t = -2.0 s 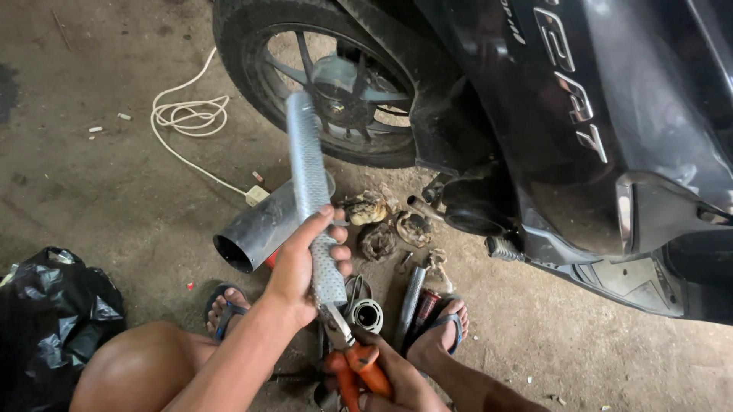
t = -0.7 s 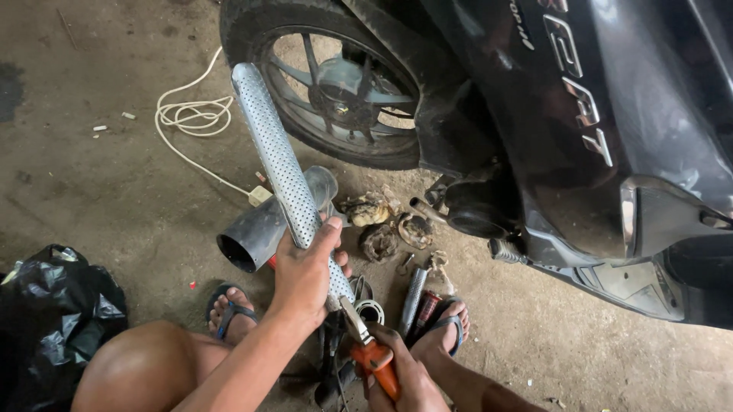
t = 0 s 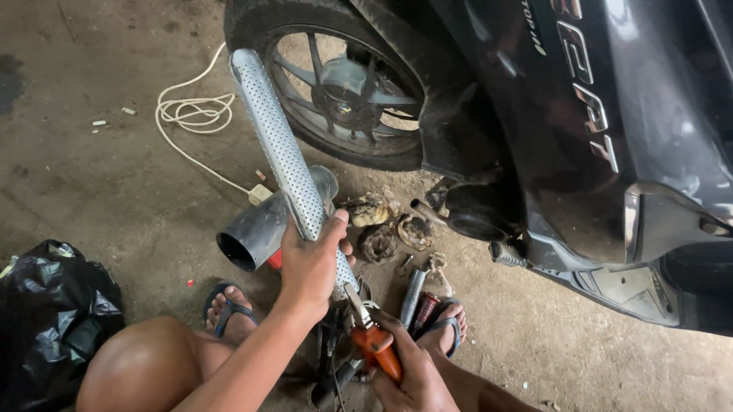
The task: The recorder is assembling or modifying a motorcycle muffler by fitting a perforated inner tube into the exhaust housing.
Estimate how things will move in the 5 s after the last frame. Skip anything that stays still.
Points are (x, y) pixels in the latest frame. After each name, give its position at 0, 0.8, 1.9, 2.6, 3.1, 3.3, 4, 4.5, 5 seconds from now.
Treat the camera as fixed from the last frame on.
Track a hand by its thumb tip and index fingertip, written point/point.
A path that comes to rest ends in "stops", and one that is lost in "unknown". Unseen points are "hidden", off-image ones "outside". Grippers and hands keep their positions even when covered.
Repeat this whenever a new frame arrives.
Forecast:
perforated metal tube: (291, 175) (292, 179) (300, 192) (302, 197) (298, 198) (292, 186) (295, 175) (308, 178) (318, 171)
orange-handled pliers: (370, 336) (370, 337) (380, 342) (355, 350) (355, 348) (356, 348) (351, 352) (350, 354) (363, 338)
left hand: (342, 219)/(331, 208) (343, 219)/(332, 212) (329, 205)/(334, 207) (308, 199)/(331, 205) (301, 204)/(328, 206) (304, 206)/(329, 201) (283, 200)/(332, 207) (295, 206)/(347, 205) (358, 222)/(356, 226)
right hand: (383, 377)/(378, 323) (385, 380)/(372, 318) (388, 386)/(381, 325) (383, 331)/(344, 357) (387, 330)/(358, 339) (382, 330)/(353, 342) (377, 331)/(346, 356) (366, 331)/(340, 355) (380, 379)/(365, 320)

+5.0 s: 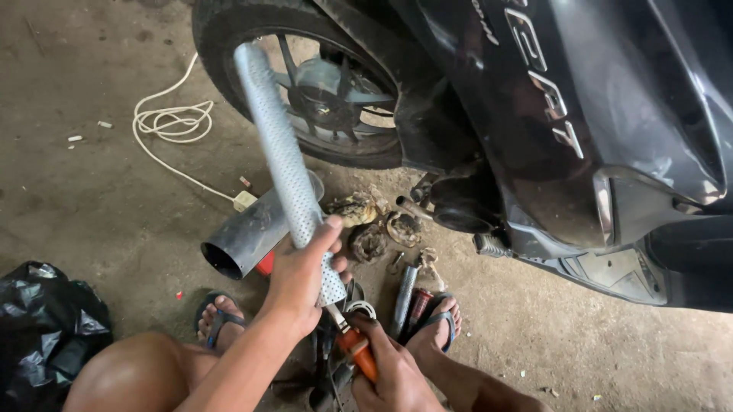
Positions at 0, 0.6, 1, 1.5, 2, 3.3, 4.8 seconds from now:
perforated metal tube: (292, 176) (259, 179) (265, 188) (251, 175) (256, 172) (265, 174) (277, 188)
orange-handled pliers: (352, 341) (358, 332) (363, 331) (358, 340) (367, 342) (363, 340) (373, 336)
left hand: (336, 225)/(336, 229) (320, 230)/(322, 225) (315, 222)/(316, 219) (312, 224)/(311, 224) (318, 231)/(316, 232) (327, 232)/(325, 233) (306, 223)/(317, 193)
right hand: (372, 381)/(353, 322) (368, 370)/(357, 309) (375, 370)/(366, 315) (379, 386)/(366, 324) stops

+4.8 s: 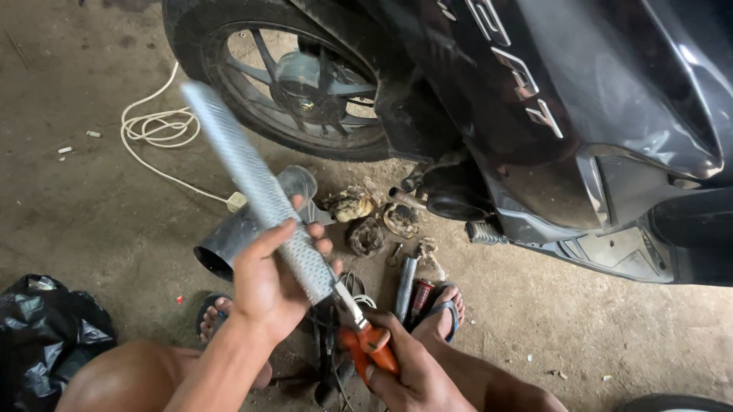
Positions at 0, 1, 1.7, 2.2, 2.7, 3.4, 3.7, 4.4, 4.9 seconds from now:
perforated metal tube: (261, 191) (247, 179) (238, 184) (239, 179) (234, 183) (252, 187) (252, 198) (232, 194) (230, 188)
orange-handled pliers: (365, 335) (353, 345) (353, 342) (355, 343) stops
left hand: (291, 225)/(303, 194) (313, 234)/(314, 226) (295, 226)/(312, 247) (310, 230)/(316, 228) (297, 223)/(301, 237) (295, 219)/(306, 235) (291, 217)/(304, 237) (298, 228)/(309, 235) (305, 233)/(311, 243)
right hand: (371, 377)/(358, 324) (368, 391)/(358, 328) (373, 380)/(350, 325) (377, 384)/(356, 328) (362, 386)/(350, 325) (378, 385)/(363, 323) (365, 386)/(355, 323) (367, 370)/(350, 312) (374, 375)/(353, 321)

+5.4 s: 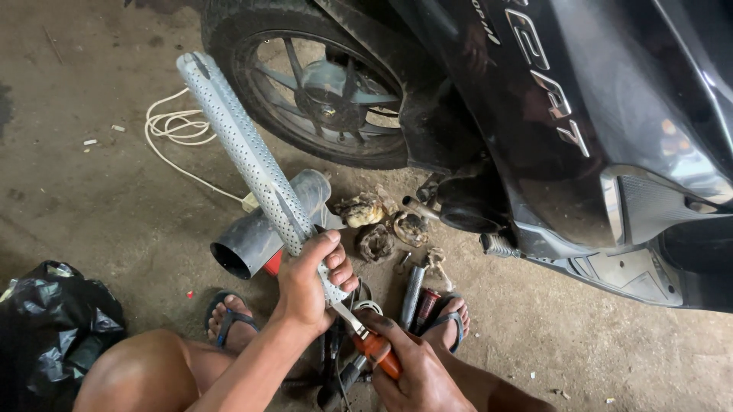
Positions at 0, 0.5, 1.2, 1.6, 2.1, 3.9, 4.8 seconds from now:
perforated metal tube: (263, 179) (262, 180) (270, 178) (279, 175) (265, 173) (300, 173) (300, 157)
orange-handled pliers: (368, 340) (364, 341) (363, 337) (359, 339) (362, 322) (370, 320) (371, 321)
left hand: (329, 239)/(333, 241) (322, 229)/(324, 235) (331, 232)/(334, 236) (341, 239)/(340, 246) (329, 217)/(326, 225) (347, 227)/(347, 229) (343, 224)/(351, 220)
right hand: (386, 374)/(368, 324) (372, 369)/(362, 323) (362, 370)/(355, 315) (376, 321)/(360, 324) (367, 348)/(367, 303) (380, 358)/(365, 302) (374, 357)/(373, 309)

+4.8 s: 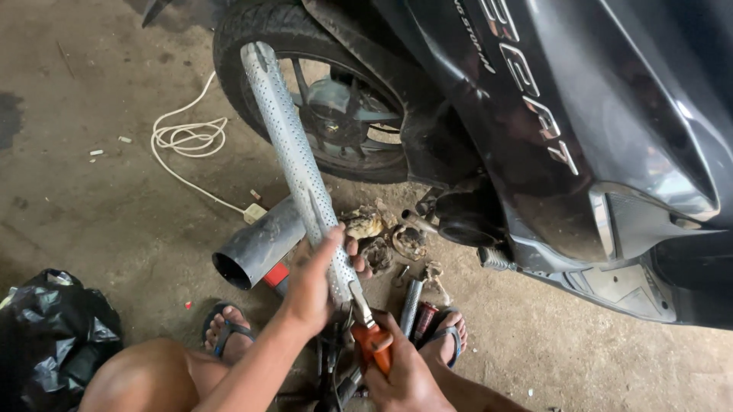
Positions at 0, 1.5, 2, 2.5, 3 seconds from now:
perforated metal tube: (301, 174) (289, 217) (291, 203) (297, 187) (296, 173)
left hand: (342, 238)/(350, 234) (298, 226)/(312, 225) (315, 230)/(324, 221) (324, 235)/(329, 234) (333, 231)/(326, 216)
right hand: (371, 370)/(371, 321) (372, 375)/(356, 334) (369, 375)/(365, 324) (371, 367)/(359, 331) (371, 369)/(352, 335)

